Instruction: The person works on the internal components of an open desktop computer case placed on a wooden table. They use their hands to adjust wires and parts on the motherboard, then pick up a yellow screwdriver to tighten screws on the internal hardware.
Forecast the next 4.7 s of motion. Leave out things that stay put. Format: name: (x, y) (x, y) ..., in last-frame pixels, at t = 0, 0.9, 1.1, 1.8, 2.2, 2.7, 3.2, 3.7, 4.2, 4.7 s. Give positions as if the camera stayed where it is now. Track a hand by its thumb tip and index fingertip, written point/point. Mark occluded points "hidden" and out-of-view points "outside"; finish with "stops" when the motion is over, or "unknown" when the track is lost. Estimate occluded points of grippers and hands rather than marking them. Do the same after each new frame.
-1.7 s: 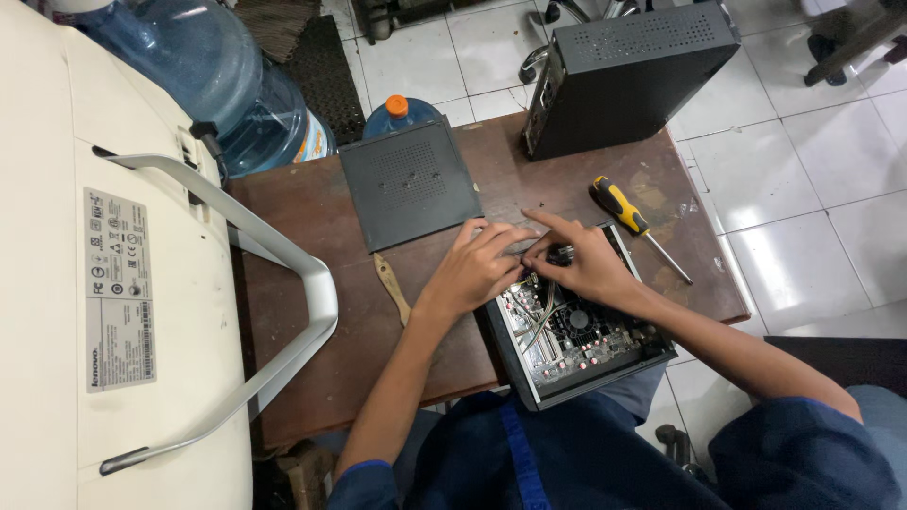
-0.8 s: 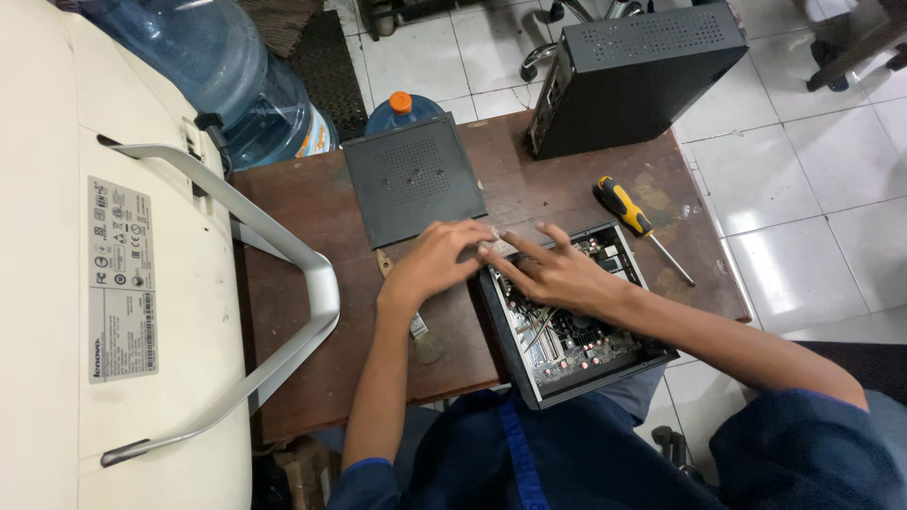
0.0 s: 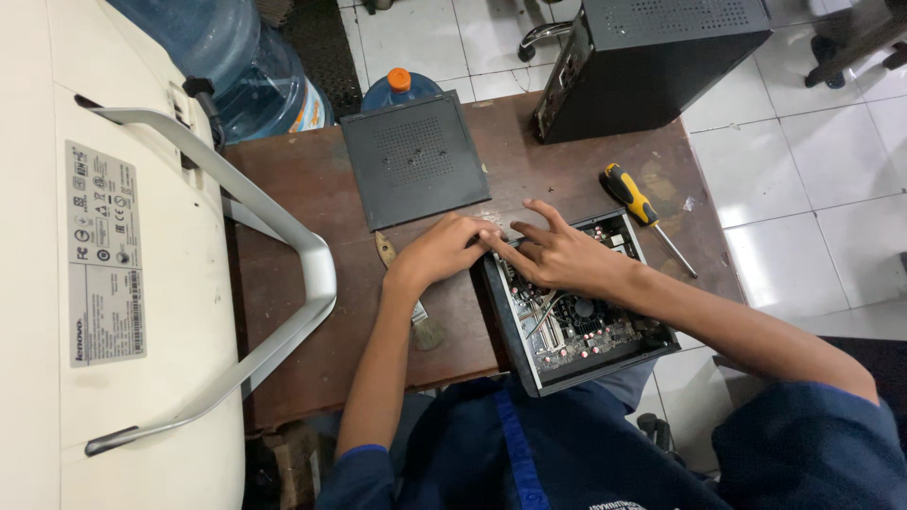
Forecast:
left hand: (493, 238)/(497, 249) (484, 249)/(480, 255) stops

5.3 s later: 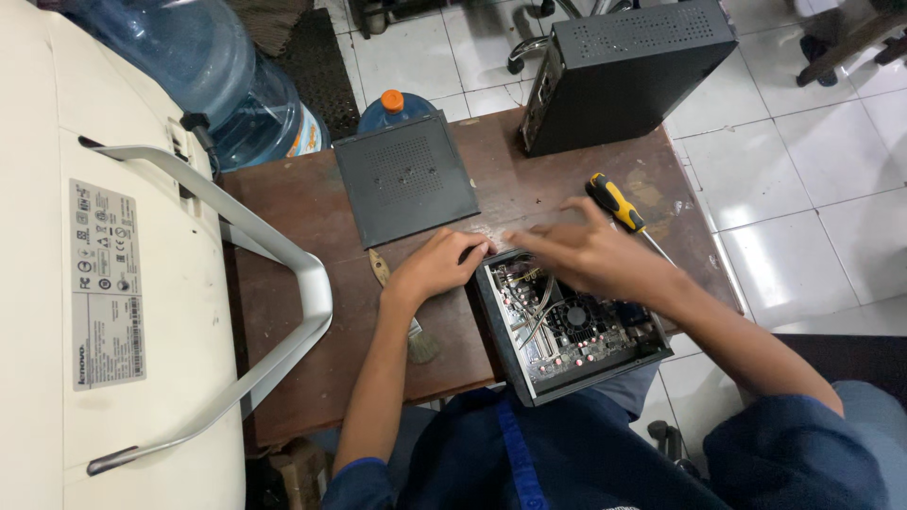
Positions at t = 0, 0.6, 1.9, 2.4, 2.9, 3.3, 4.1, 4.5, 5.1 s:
bundle of thin colored computer wires: (539, 297) (545, 280) (540, 281) (539, 280) (539, 280) (540, 280) (539, 302) (538, 304) (544, 283)
left hand: (487, 246)/(487, 260) (500, 248)/(509, 232) (506, 266)/(522, 246) (506, 266)/(522, 246) (505, 268)/(520, 246) (505, 268)/(518, 247) (490, 277)/(515, 238) (499, 273)/(518, 225) (486, 292)/(501, 240)
right hand: (544, 261)/(511, 240) (573, 263)/(570, 250) (564, 268)/(553, 254) (561, 267)/(551, 256) (561, 267)/(551, 260) (552, 272)/(550, 261) (515, 262)/(495, 262) (506, 262)/(484, 259) (573, 259)/(561, 232)

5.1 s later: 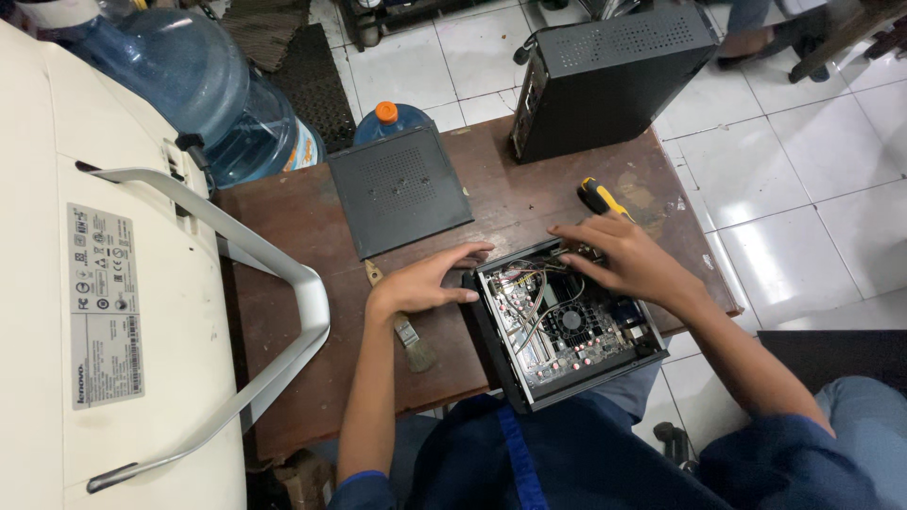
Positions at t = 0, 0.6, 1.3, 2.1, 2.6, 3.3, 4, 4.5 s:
bundle of thin colored computer wires: (537, 288) (536, 287) (533, 298) (531, 300) (533, 302) (530, 318) stops
right hand: (565, 263)/(552, 236) (555, 276)/(539, 275) (516, 272)/(510, 274) (517, 268)/(496, 269) (510, 265)/(486, 252) (496, 276)/(474, 278) (482, 279)/(459, 270) (485, 283)/(468, 272)

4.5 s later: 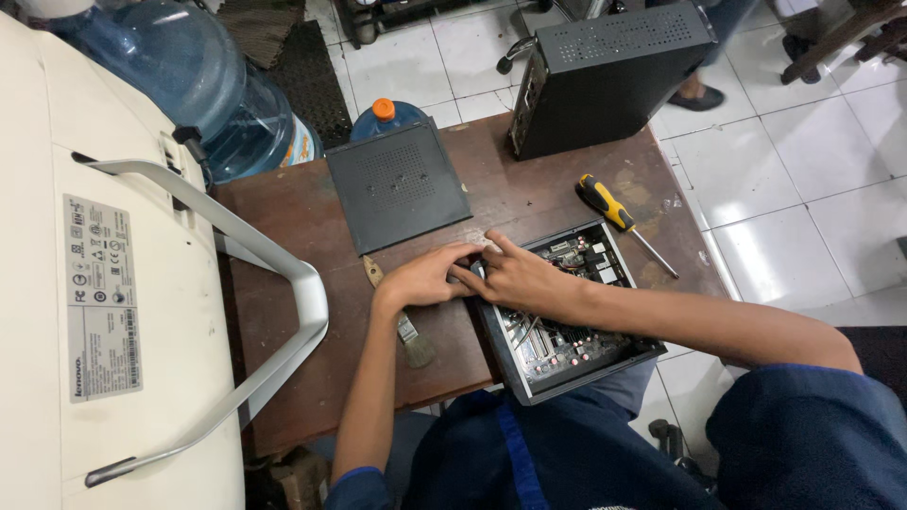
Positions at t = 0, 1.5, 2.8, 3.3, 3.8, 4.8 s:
right hand: (484, 281)/(468, 270) (486, 278)/(472, 271) (493, 277)/(471, 271) (490, 275)/(470, 271) (488, 273)/(469, 270) (529, 266)/(492, 253)

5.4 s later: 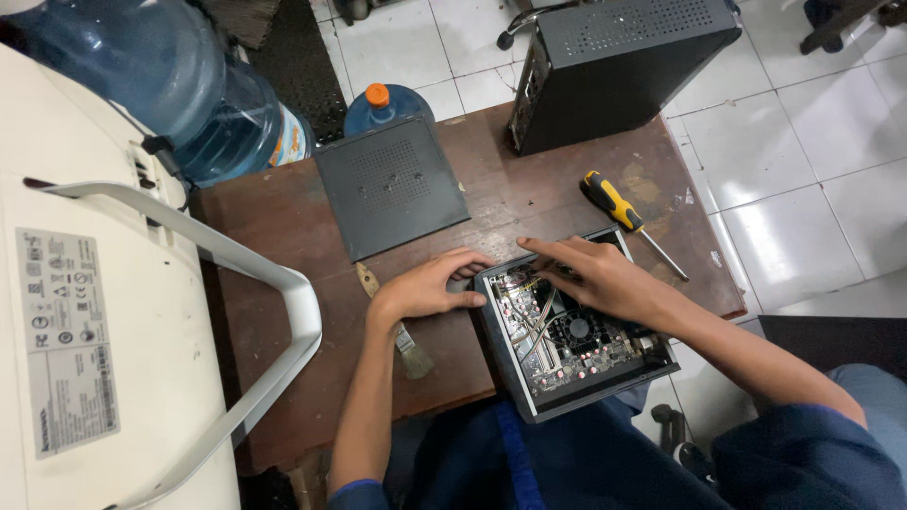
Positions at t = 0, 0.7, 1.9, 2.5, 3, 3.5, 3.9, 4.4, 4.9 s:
bundle of thin colored computer wires: (540, 300) (540, 300) (531, 339) stops
right hand: (546, 276)/(521, 243) (533, 278)/(502, 238) (497, 292)/(498, 284) (491, 286)/(466, 264) (504, 285)/(491, 278) (505, 285)/(504, 286) (500, 287)/(499, 285) (499, 286)/(499, 284) (503, 290)/(507, 290)

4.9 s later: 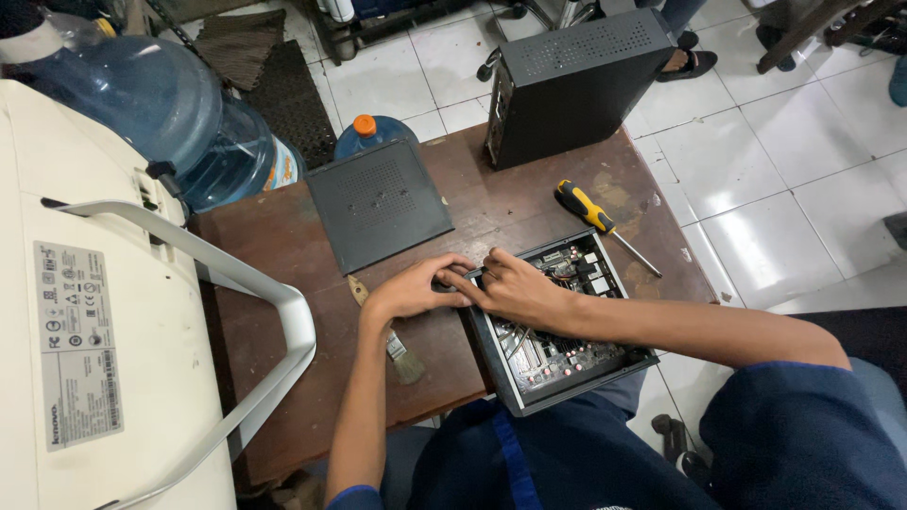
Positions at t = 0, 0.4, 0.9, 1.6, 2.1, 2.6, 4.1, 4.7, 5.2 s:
right hand: (486, 291)/(490, 290) (491, 295)/(494, 295) (486, 288)/(488, 288) (485, 286)/(481, 284) (487, 286)/(476, 281) (484, 284)/(479, 278) (483, 283)/(471, 273) (485, 287)/(484, 282) (482, 287)/(483, 281)

